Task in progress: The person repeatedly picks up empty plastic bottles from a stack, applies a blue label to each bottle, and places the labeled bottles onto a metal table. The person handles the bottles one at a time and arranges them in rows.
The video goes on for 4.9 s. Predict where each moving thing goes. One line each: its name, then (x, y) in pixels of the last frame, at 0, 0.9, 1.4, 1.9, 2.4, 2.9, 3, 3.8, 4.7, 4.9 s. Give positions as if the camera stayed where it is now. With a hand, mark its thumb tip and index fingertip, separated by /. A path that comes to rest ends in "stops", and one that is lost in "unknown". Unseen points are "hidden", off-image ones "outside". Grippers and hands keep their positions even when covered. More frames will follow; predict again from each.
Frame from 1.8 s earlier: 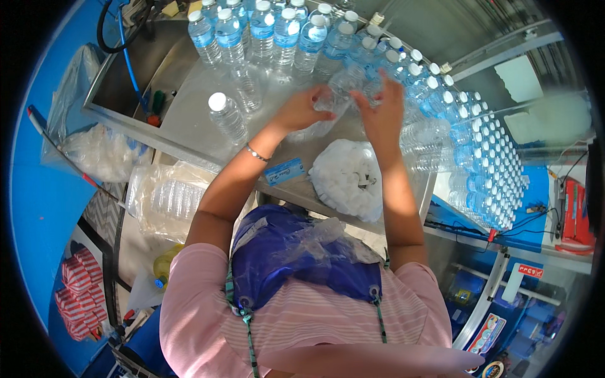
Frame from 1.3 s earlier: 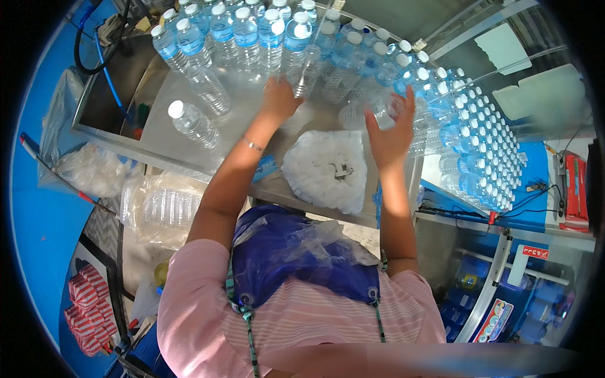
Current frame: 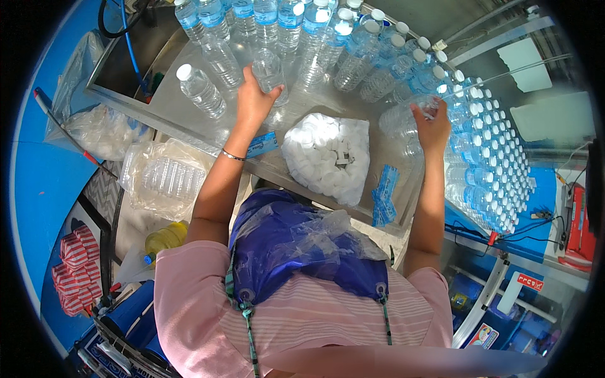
clear plastic bottle: (269, 74) (272, 76) (272, 76) (272, 76) (272, 76) (272, 76) (272, 76) (272, 76) (272, 76) (279, 58)
clear plastic bottle: (407, 115) (403, 106) (435, 135) (417, 136) (404, 113) stops
blue label sleeve: (262, 144) (262, 144) (262, 144) (262, 144) (262, 144) (262, 144) (262, 144) (246, 150) (296, 62) (262, 53)
white bottle cap: hidden hidden hidden (399, 116) (274, 52) stops
left hand: (282, 89)/(255, 67) (329, 167)/(333, 165) (387, 111)/(385, 117) (398, 113)/(399, 115) (284, 69)/(297, 49) (276, 66)/(280, 42) (276, 66)/(281, 43) (261, 88)/(266, 60) (270, 87)/(252, 59) (284, 72)/(266, 31)
right hand: (418, 102)/(440, 99) (422, 99)/(440, 95) (423, 117)/(401, 114) (423, 127)/(443, 117) (410, 104)/(437, 100) (368, 150)/(369, 141) (376, 153)/(378, 145) (263, 150)/(267, 149) (301, 75)/(306, 69) (288, 61)/(285, 48)

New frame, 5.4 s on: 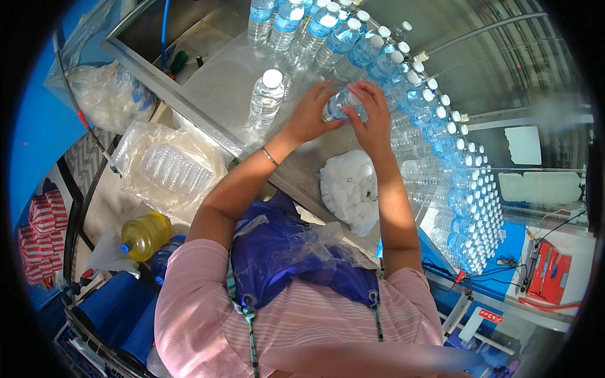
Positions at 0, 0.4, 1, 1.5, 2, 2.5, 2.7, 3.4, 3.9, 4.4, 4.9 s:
clear plastic bottle: (342, 105) (356, 110) (350, 141) (343, 153) (195, 51) (240, 22) stops
blue label sleeve: (338, 106) (351, 111) (355, 140) (346, 151) (195, 47) (240, 24) stops
blue label sleeve: hidden hidden hidden hidden hidden hidden hidden (387, 220) (336, 159) (305, 110) (264, 104)
blue label sleeve: hidden hidden hidden hidden hidden hidden hidden hidden hidden (252, 117) (255, 138)
white bottle cap: (354, 98) (384, 91) hidden hidden outside outside stops
left hand: (340, 121)/(336, 90) (347, 140)/(342, 103) (341, 180)/(353, 145) (330, 183)/(332, 152) (209, 84)/(203, 49) (255, 37)/(228, 21) (242, 40)/(216, 18) (253, 138)/(260, 116) (342, 158)/(347, 149) (282, 127)/(257, 108) (279, 117)/(255, 79)
right hand: (344, 108)/(349, 89) (380, 93)/(380, 80) (398, 107)/(392, 114) (387, 113)/(379, 117) (364, 174)/(367, 172) (360, 197)/(363, 194) (361, 196)/(364, 193) (400, 213)/(402, 210) (347, 152)/(353, 138) (304, 114)/(309, 109) (266, 94)/(258, 77)

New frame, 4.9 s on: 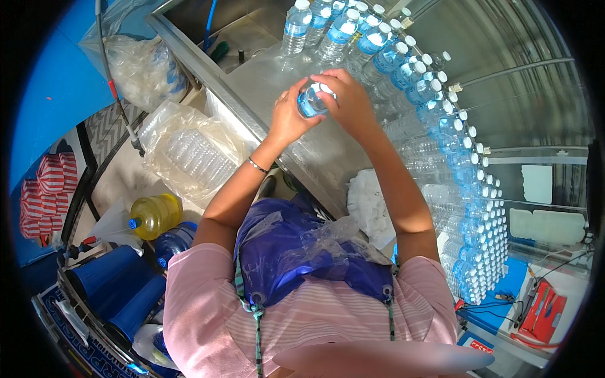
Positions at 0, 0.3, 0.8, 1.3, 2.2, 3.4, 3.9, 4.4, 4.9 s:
clear bottle with white cap: (313, 99) (336, 97) (349, 157) (347, 142) (351, 51) (405, 85) (405, 85) hidden hidden
clear plastic bottle: (342, 80) (342, 80) (342, 80) (342, 80) (338, 83) (411, 123) stops
blue label sleeve: (309, 104) (328, 104) (349, 157) (349, 141) (353, 51) (409, 79) (409, 79) hidden hidden
blue label sleeve: (302, 134) (304, 148) (307, 173) hidden hidden (402, 190) (407, 210) (409, 232) hidden
left hand: (322, 119)/(305, 79) (337, 130)/(324, 87) (335, 178)/(359, 164) (338, 166)/(342, 135) (330, 107)/(319, 80) (412, 183)/(418, 180) (417, 200)/(421, 203) (395, 191)/(408, 188) (190, 145)/(194, 142)
right hand: (318, 95)/(313, 77) (354, 77)/(355, 61) (412, 110)/(400, 101) (397, 106)/(387, 117) (360, 28)/(372, 32) (446, 242)/(457, 251) (430, 238)/(450, 242) (410, 238)/(425, 230) (278, 185)/(272, 180)

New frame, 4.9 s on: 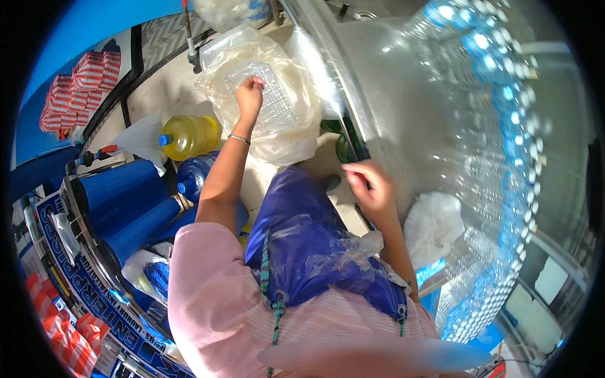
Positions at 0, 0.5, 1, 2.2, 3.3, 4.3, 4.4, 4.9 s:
clear plastic bottle: (495, 174) (495, 174) (495, 174) (495, 174) hidden hidden hidden (486, 143)
clear plastic bottle: hidden hidden hidden hidden (471, 193) (478, 199) (478, 199) (501, 175)
bunch of empty clear bottles: hidden (267, 106) (265, 111) (390, 73) stops
white bottle cap: hidden hidden hidden hidden (492, 169) hidden hidden (507, 152)
left hand: (259, 84)/(264, 83) (263, 103)/(261, 85) (260, 107)/(262, 91) (448, 154)/(469, 145) (448, 194)/(473, 172) (478, 168)/(497, 150) (470, 166)/(490, 147) (465, 156)/(479, 126)
right hand: (353, 176)/(350, 169) (286, 128)/(283, 124) (288, 142)/(282, 121) (449, 215)/(456, 213) (483, 153)/(482, 146) (478, 199)/(493, 189) (485, 200)/(503, 193) (502, 171)/(523, 174)

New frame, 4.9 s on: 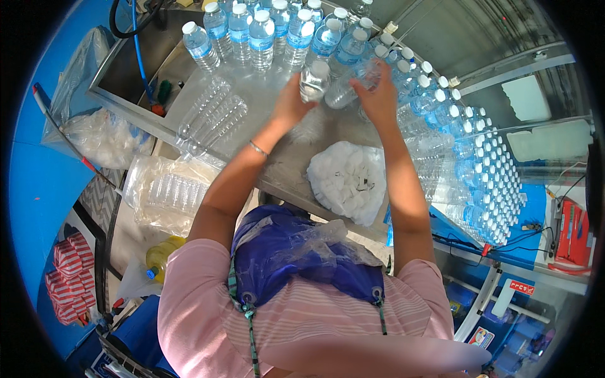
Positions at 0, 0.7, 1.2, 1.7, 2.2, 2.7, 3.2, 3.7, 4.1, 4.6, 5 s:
clear plastic bottle: (315, 80) (306, 63) stops
clear plastic bottle: hidden hidden hidden (433, 156) (432, 155) (410, 137) (381, 118) (376, 124) stops
clear plastic bottle: (352, 85) (349, 102) (347, 88) (347, 96) (349, 89) stops
clear plastic bottle: hidden hidden hidden hidden hidden hidden (434, 150) (430, 148) (425, 148) (443, 167) (433, 183)
white bottle cap: (320, 69) (314, 38) stops
left hand: (318, 106)/(305, 74) (290, 93)/(288, 83) (343, 106)/(339, 76) (345, 101)/(339, 75) (341, 102)/(332, 72) (385, 144)/(380, 107) (363, 132)/(350, 104) (348, 158)/(354, 157) (349, 158)/(353, 155) (407, 144)/(409, 147) (412, 139)/(415, 141)
right hand: (351, 81)/(376, 60) (353, 96)/(335, 102) (410, 101)/(442, 92) (424, 160)/(451, 147) (417, 158)/(433, 131) (408, 158)/(411, 125) (429, 141)/(448, 132) (434, 138)/(453, 132) (436, 136)/(452, 129) (435, 151)/(416, 149) (435, 166)/(453, 153)

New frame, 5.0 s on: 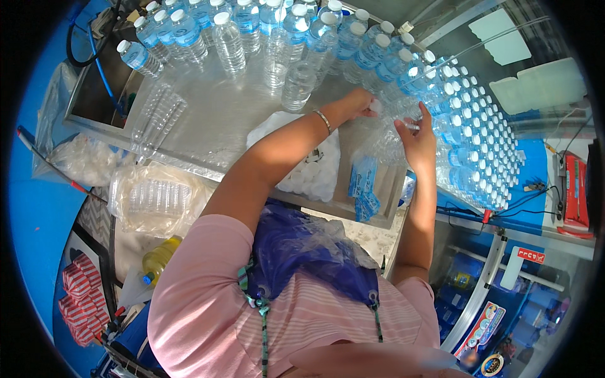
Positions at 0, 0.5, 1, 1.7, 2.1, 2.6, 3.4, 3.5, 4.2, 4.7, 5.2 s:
clear plastic bottle: (300, 85) (300, 85) (300, 85) (300, 85) (307, 74) (320, 71) (250, 146) (258, 134) (171, 51) (206, 44) (209, 37)
clear plastic bottle: (389, 140) (376, 102) (374, 100) hidden hidden hidden hidden hidden hidden hidden hidden
blue label sleeve: hidden (364, 175) (367, 170) (296, 122) (281, 77) (297, 72) (226, 145) (244, 130) (171, 55) (206, 49) (209, 39)
white bottle cap: (375, 106) (314, 66) (313, 67) (312, 69) (316, 66) (347, 49) hidden hidden (158, 32) (202, 27) (207, 16)
left hand: (372, 100)/(377, 101) (320, 84)/(335, 66) (313, 79)/(322, 57) (306, 118)/(303, 101) (315, 91)/(302, 50) (318, 100)/(305, 56) (236, 180)/(275, 146) (255, 169)/(262, 122) (195, 60)/(168, 59) (221, 57)/(195, 50) (216, 62)/(200, 51)
right hand: (396, 123)/(418, 106) (380, 95)/(408, 85) (361, 177)/(367, 171) (319, 116)/(325, 106) (315, 72)/(311, 59) (335, 53)/(336, 39) (299, 72)/(302, 71) (287, 67)/(296, 73) (371, 167)/(378, 164) (372, 169)/(374, 166) (372, 167)/(373, 169)

